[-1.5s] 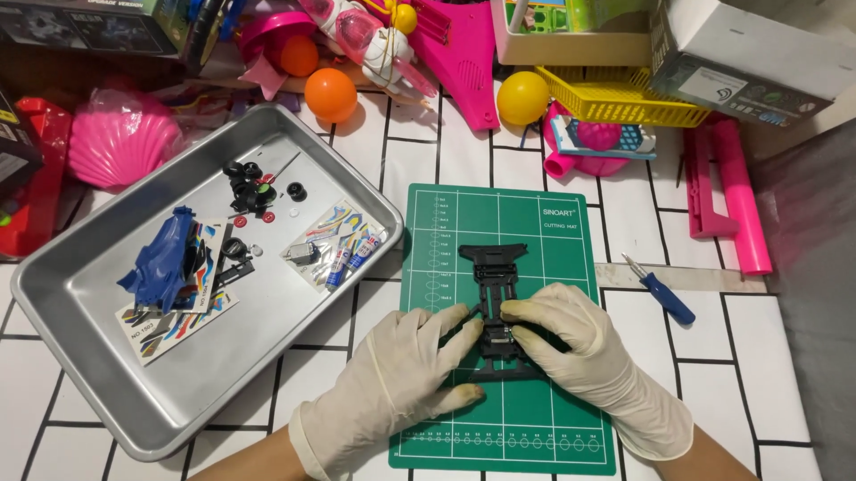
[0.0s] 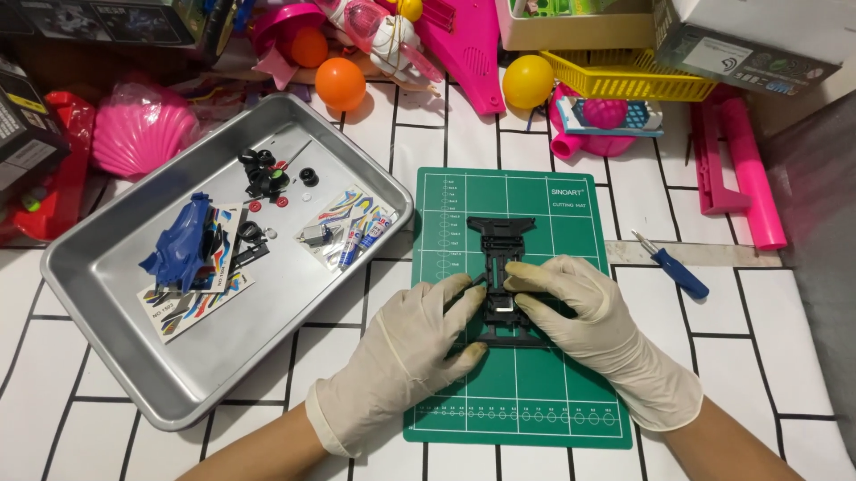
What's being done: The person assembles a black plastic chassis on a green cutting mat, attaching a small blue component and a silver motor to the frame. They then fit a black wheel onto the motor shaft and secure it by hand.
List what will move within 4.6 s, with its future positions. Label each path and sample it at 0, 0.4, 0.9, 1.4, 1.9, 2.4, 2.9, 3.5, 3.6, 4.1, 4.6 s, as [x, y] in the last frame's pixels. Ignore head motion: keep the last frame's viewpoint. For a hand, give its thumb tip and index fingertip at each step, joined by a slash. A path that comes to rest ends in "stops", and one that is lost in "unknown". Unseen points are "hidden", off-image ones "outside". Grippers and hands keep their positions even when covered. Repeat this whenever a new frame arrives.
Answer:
left hand: [483, 345]/[481, 288] [485, 342]/[482, 285] [485, 344]/[476, 283] [260, 237]/[309, 214] [257, 238]/[267, 231] [364, 261]/[375, 255] [504, 310]/[510, 305] [512, 315]/[517, 310] [507, 317]/[516, 309] [488, 351]/[480, 257] [486, 346]/[478, 263]
right hand: [515, 296]/[510, 268] [522, 295]/[516, 269] [518, 296]/[512, 269] [536, 283]/[528, 272] [535, 281]/[524, 279] [543, 279]/[536, 270] [531, 319]/[541, 291] [522, 323]/[531, 292] [522, 323]/[530, 294] [517, 298]/[508, 265] [503, 293]/[484, 271]

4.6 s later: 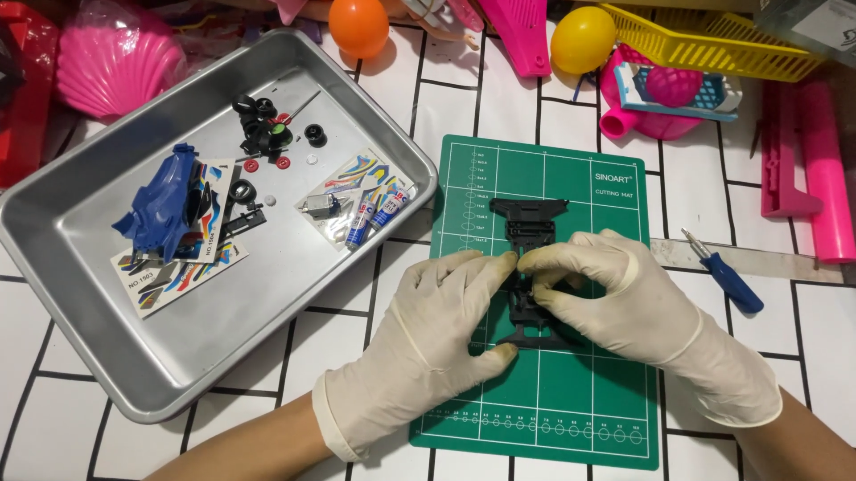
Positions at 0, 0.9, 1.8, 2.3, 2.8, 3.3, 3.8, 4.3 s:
right hand: [536, 293]/[518, 267] [543, 270]/[518, 268] [536, 291]/[517, 261] [540, 293]/[506, 252] [539, 298]/[503, 247] [538, 297]/[505, 249] [544, 294]/[512, 247] [535, 293]/[511, 247]

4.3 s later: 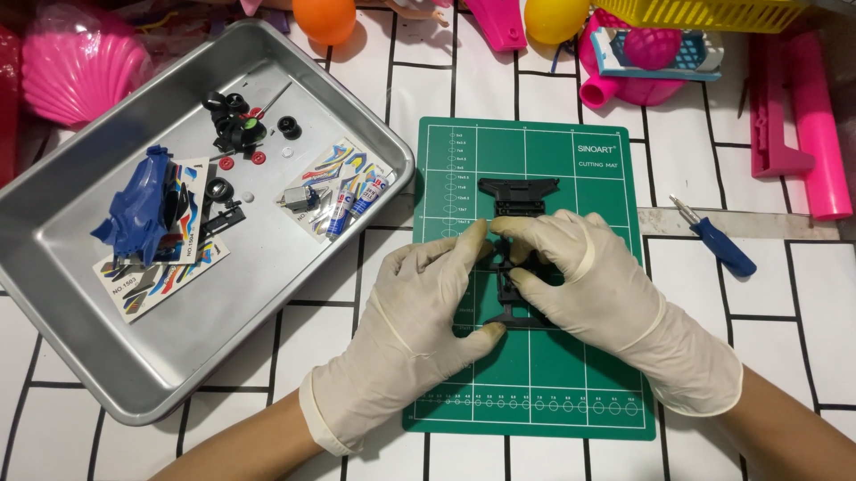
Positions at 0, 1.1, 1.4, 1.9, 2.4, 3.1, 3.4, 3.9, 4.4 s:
black plastic car chassis: [518, 253] [513, 210] [518, 200] stops
left hand: [499, 331]/[482, 225] [494, 283]/[484, 185] [497, 266]/[494, 176] [496, 269]/[486, 179] stops
right hand: [518, 273]/[491, 228] [514, 221]/[486, 181] [515, 211]/[492, 171] [513, 212]/[495, 174] [551, 212]/[501, 179] [559, 223]/[497, 190] [560, 231]/[490, 196] stops

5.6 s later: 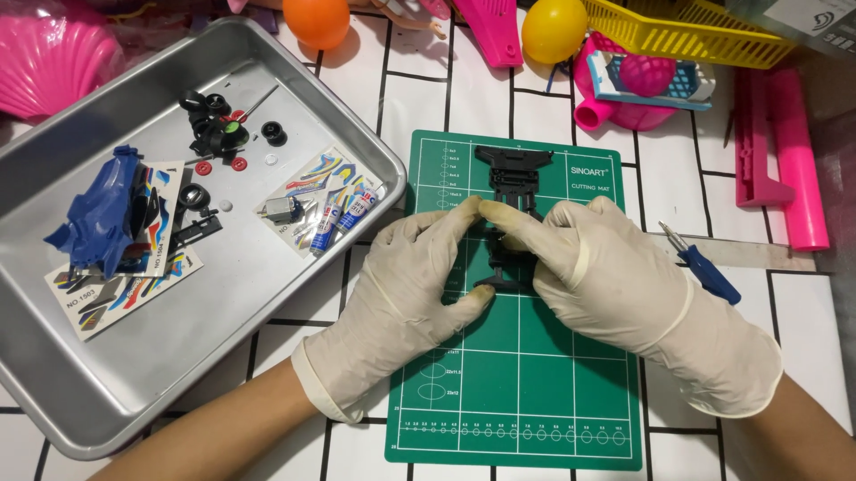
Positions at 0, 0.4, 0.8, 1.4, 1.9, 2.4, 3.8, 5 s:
small silver motor with blue end cap: [284, 208] [284, 208] [284, 208] [284, 208] hidden hidden [519, 320] [529, 324]
left hand: [487, 292]/[476, 201] [488, 291]/[475, 200] [490, 292]/[474, 199] [489, 278]/[481, 201] [380, 171]/[405, 169] [274, 216]/[289, 212] [525, 347]/[521, 304] [529, 338]/[529, 317]
right hand: [555, 249]/[484, 205] [556, 249]/[484, 207] [554, 251]/[482, 200] [565, 257]/[523, 223] [589, 260]/[546, 225] [590, 259]/[547, 242] [511, 350]/[536, 303] [520, 333]/[544, 292]

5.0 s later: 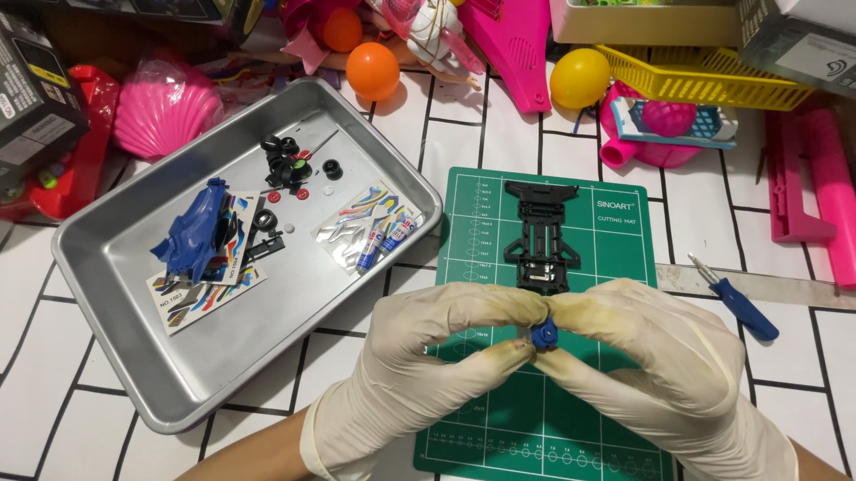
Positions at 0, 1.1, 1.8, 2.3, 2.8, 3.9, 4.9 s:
small silver motor with blue end cap: [542, 334] [544, 325] [542, 318] [533, 323] [546, 315] [580, 298] [690, 261]
small white pinion gear: [289, 227] [289, 227] [289, 227] [289, 227] [289, 227] hidden [622, 252]
left hand: [536, 341]/[535, 321] [535, 352]/[530, 298] [529, 343]/[522, 299] [519, 330]/[523, 309] [466, 295]/[473, 249] [350, 224]/[351, 212] [612, 264]/[624, 233]
right hand: [532, 340]/[553, 304] [536, 337]/[563, 303] [540, 339]/[566, 304] [527, 334]/[543, 312] [531, 317]/[549, 296] [568, 306]/[580, 267] [650, 279]/[671, 228]

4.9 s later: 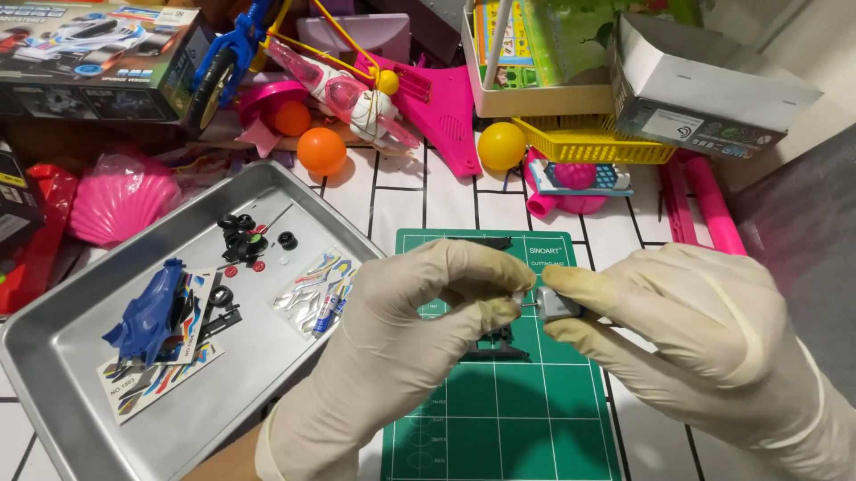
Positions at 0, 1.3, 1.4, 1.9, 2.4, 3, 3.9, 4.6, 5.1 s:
small silver motor with blue end cap: [559, 303] [514, 296] [515, 298] [520, 294] [518, 310] [517, 323] [515, 325] stops
small white pinion gear: [516, 299] hidden hidden [482, 293] [481, 312] [480, 325] [479, 329] [477, 331] [473, 334]
left hand: [517, 308]/[520, 283] [484, 306]/[481, 288] [488, 312]/[484, 293] [480, 310]/[485, 284] [482, 316]/[482, 301] [488, 324]/[483, 312] [476, 332]/[483, 319] [474, 317]/[482, 322] [477, 324]/[480, 325]
right hand: [549, 318]/[555, 275] [512, 309]/[511, 271] [511, 314]/[510, 273] [511, 307]/[515, 270] [513, 322]/[513, 283] [526, 310]/[508, 290] [525, 314]/[506, 297] [517, 326]/[504, 302] [528, 319]/[500, 303]

